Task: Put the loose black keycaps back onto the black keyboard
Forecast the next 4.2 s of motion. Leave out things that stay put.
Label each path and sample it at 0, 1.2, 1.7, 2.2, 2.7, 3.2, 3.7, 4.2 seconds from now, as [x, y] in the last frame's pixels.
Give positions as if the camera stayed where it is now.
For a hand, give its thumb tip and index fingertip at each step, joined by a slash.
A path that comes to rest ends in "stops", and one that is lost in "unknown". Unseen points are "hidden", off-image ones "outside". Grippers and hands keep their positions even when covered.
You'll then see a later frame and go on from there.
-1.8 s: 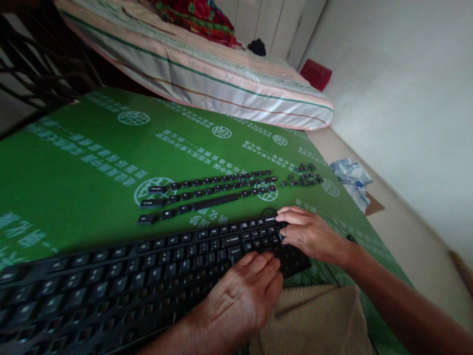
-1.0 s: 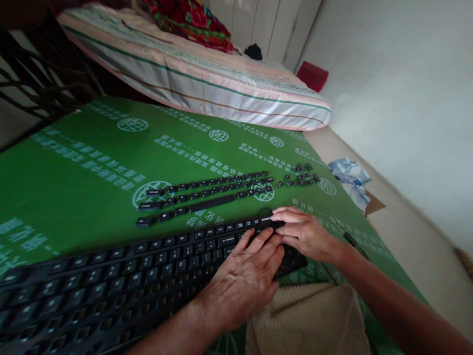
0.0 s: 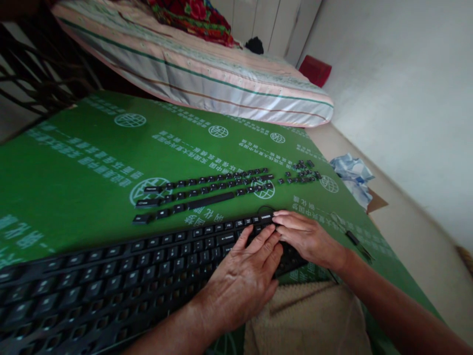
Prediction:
left hand: [280, 281]/[284, 250] [277, 287]/[274, 286] [276, 284]/[275, 286] [278, 275]/[284, 256] [279, 276]/[286, 251] [279, 277]/[286, 251] [279, 278]/[284, 264] [278, 282]/[276, 281]

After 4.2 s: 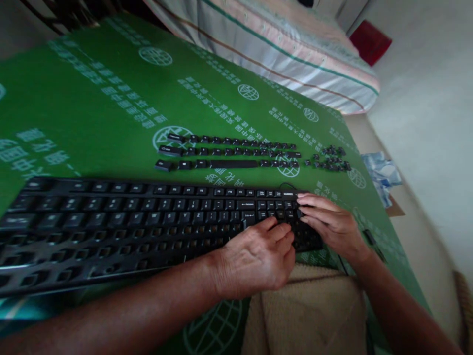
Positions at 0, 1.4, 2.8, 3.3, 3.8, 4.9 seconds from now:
left hand: [289, 255]/[285, 255] [290, 250]/[297, 238] [288, 248]/[300, 228] [289, 252]/[295, 236] [287, 252]/[290, 244] [278, 252]/[288, 246]
right hand: [303, 219]/[295, 214] [305, 219]/[295, 218] [305, 220]/[293, 217] [301, 228]/[297, 211] [298, 229]/[294, 215] [295, 227]/[291, 215]

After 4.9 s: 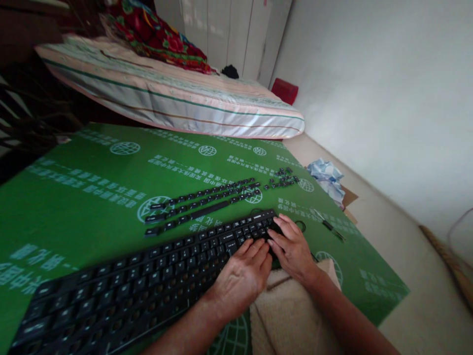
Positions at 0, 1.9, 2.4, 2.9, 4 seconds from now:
small black keycap: hidden [278, 172] hidden hidden [278, 265]
right hand: [273, 241]/[268, 233] [278, 168]/[281, 165] unknown

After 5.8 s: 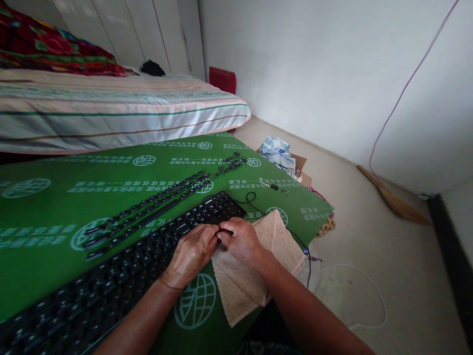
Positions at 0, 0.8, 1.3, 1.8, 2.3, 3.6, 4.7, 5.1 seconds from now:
small black keycap: [220, 232] [219, 232] [219, 233] [222, 236] [229, 222] [227, 208] stops
left hand: [215, 236]/[220, 231] [215, 236]/[218, 233] [215, 237]/[219, 235] [216, 240]/[219, 245] [219, 242]/[223, 244] [218, 242]/[225, 238] [234, 232]/[228, 210] [233, 232]/[228, 210]
right hand: [219, 235]/[217, 238] [218, 235]/[214, 236] [218, 239]/[215, 237] [221, 241]/[219, 240] [230, 225]/[227, 222] [228, 210]/[225, 207] stops

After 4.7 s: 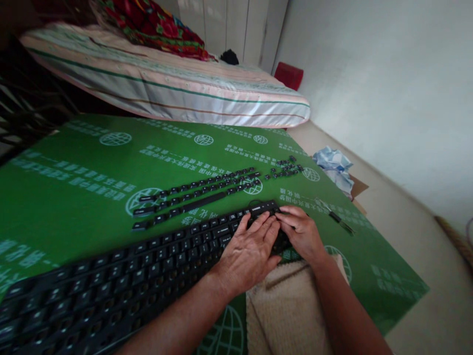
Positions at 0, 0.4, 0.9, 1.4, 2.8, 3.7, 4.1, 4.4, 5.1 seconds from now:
left hand: [281, 256]/[280, 224] [280, 255]/[280, 224] [280, 256]/[280, 224] [279, 255]/[279, 223] [279, 255]/[278, 225] [281, 254]/[281, 228] [282, 254]/[281, 230] [281, 254]/[281, 231] [278, 254]/[278, 254]

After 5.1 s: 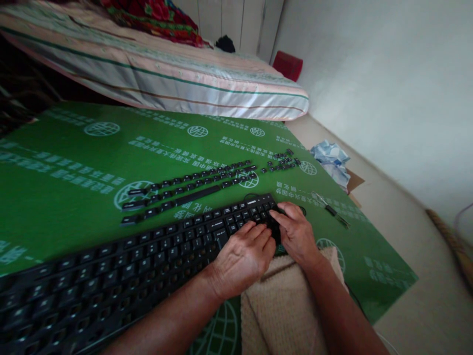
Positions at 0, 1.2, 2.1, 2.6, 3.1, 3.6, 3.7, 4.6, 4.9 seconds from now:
left hand: [272, 248]/[273, 248] [270, 251]/[271, 254] [280, 270]/[275, 274] [292, 296]/[281, 299] [293, 302]/[283, 304] [298, 305]/[285, 306] [299, 307]/[285, 307] [304, 313]/[292, 316] [304, 314]/[292, 313]
right hand: [283, 220]/[268, 213] [282, 220]/[267, 215] [273, 224]/[258, 219] [268, 227]/[253, 223] [257, 230]/[243, 229] [255, 231]/[235, 232] [258, 230]/[236, 232] [242, 243]/[225, 241] [242, 242]/[223, 241]

